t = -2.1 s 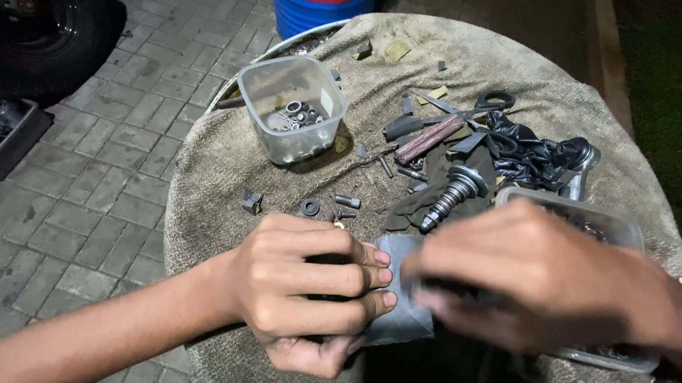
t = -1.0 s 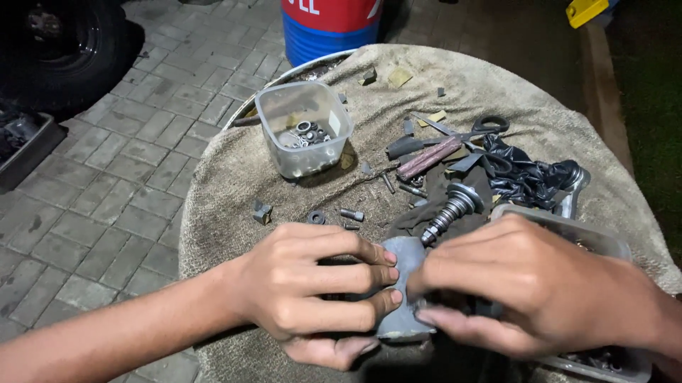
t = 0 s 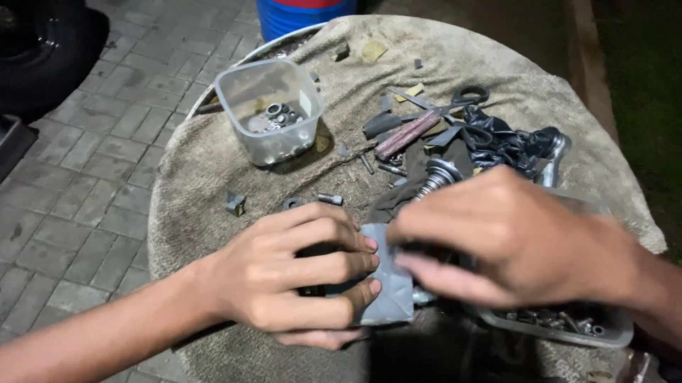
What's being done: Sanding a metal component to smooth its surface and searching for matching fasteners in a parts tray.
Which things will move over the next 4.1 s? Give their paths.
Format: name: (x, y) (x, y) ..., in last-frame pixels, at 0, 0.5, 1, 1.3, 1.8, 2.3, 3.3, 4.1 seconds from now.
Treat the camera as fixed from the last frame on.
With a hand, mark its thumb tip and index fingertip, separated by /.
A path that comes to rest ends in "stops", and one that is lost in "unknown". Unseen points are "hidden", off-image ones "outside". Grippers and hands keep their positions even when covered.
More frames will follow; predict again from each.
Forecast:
small metal washer: (392, 252) (395, 250) (392, 251) (390, 253) (393, 271) (397, 292) (393, 280) (393, 273)
right hand: (398, 262)/(401, 263) (396, 262)/(395, 251) (406, 276)/(402, 268) (394, 264)/(391, 256) (403, 292)/(405, 282) (399, 299)/(409, 292) (392, 288)/(403, 271) (400, 279)/(402, 268)

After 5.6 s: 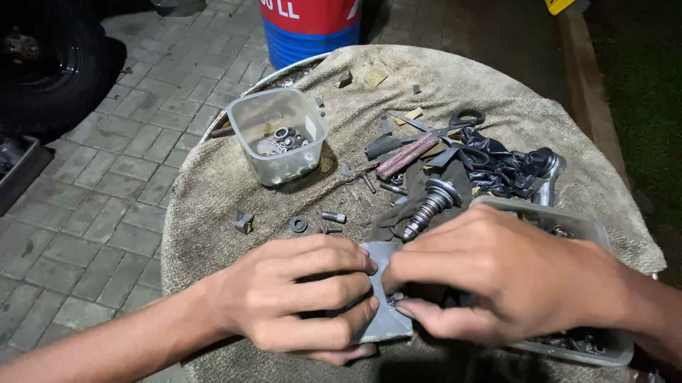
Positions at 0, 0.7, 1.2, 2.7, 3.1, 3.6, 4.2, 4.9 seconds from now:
small metal washer: (395, 299) (395, 258) (394, 260) (397, 277) (394, 274) (390, 271) (396, 319) (392, 271)
left hand: (370, 356)/(371, 309) (368, 330)/(369, 316) (366, 334)/(372, 315) (356, 357)/(372, 315) stops
right hand: (399, 305)/(412, 295) (399, 271)/(397, 267) (400, 270)/(392, 247) (399, 290)/(394, 285) (400, 294)/(406, 303) (396, 283)/(385, 270) (407, 292)/(408, 309) (400, 279)/(387, 275)

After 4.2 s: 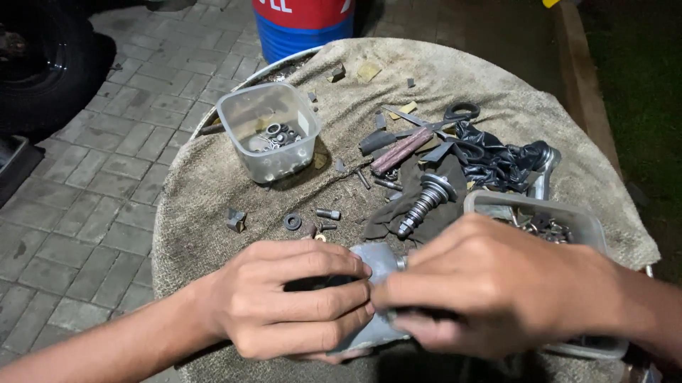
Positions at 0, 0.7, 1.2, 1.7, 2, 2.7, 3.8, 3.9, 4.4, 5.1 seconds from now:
small metal washer: (390, 316) (386, 268) (388, 292) (390, 318) hidden hidden hidden (395, 316) (389, 299) (388, 273)
right hand: (401, 289)/(402, 306) (394, 275)/(381, 272) (399, 290)/(405, 304) (392, 319)/(408, 317) (395, 302)/(405, 297) (407, 259)/(411, 294) (398, 284)/(402, 285) (401, 315)/(400, 311) (395, 299)/(397, 302) (390, 280)/(386, 266)

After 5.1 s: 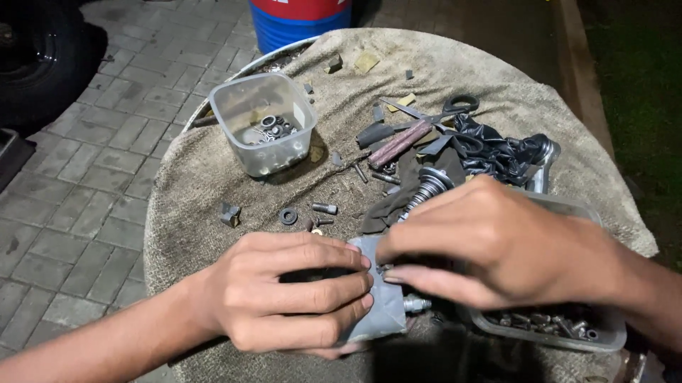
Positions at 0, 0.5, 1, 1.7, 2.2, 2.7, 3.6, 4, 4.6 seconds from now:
small metal washer: (386, 269) (385, 273) (387, 291) (391, 316) (391, 308) (390, 304) (389, 296) (384, 266) (386, 312)
right hand: (388, 276)/(384, 262) (381, 279)/(379, 273) (388, 299)/(392, 286) (401, 316)/(394, 312) (388, 304)/(406, 309) (384, 281)/(397, 281) (394, 302)/(384, 290) (386, 271)/(385, 267) (389, 311)/(403, 309)

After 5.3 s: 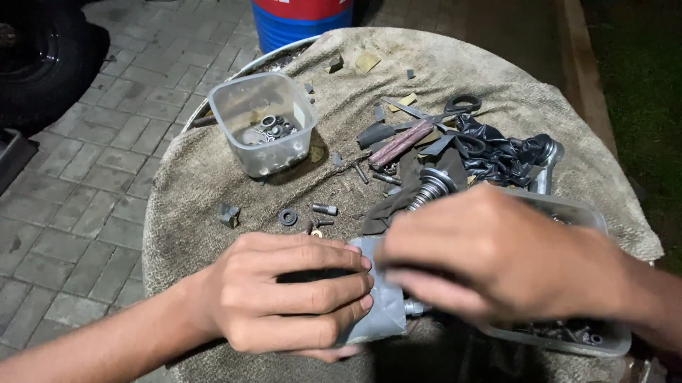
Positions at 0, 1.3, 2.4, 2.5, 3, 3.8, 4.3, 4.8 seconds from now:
small metal washer: hidden (384, 266) (387, 303) (388, 306) (403, 224) (403, 234) (383, 272) (389, 282)
right hand: (386, 277)/(392, 271) (387, 276)/(387, 263) (390, 271)/(394, 275) (389, 300)/(407, 302) (404, 218)/(426, 249) (406, 238)/(450, 264) (391, 278)/(389, 244) (385, 290)/(392, 274)

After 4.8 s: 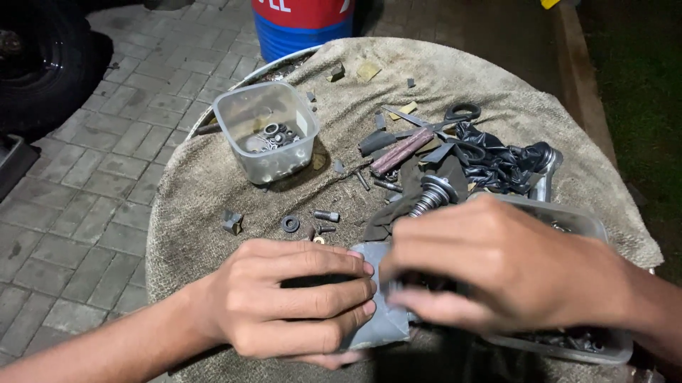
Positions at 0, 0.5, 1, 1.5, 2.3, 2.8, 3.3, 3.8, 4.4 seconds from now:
small metal washer: (391, 288) (393, 297) (388, 305) hidden hidden (390, 271) stops
left hand: (356, 363)/(365, 313) (363, 359)/(366, 311) (366, 356)/(367, 313) (375, 362)/(368, 313) (371, 361)/(366, 314) (368, 360)/(365, 313) (365, 360)/(365, 313) (367, 360)/(367, 313) (372, 361)/(366, 314)
right hand: (387, 297)/(394, 281) (392, 303)/(391, 287) (392, 307)/(387, 294) (385, 301)/(392, 294) (388, 302)/(388, 293) (388, 281)/(390, 270) (390, 271)/(388, 257) (388, 280)/(386, 267) (391, 277)/(391, 260)

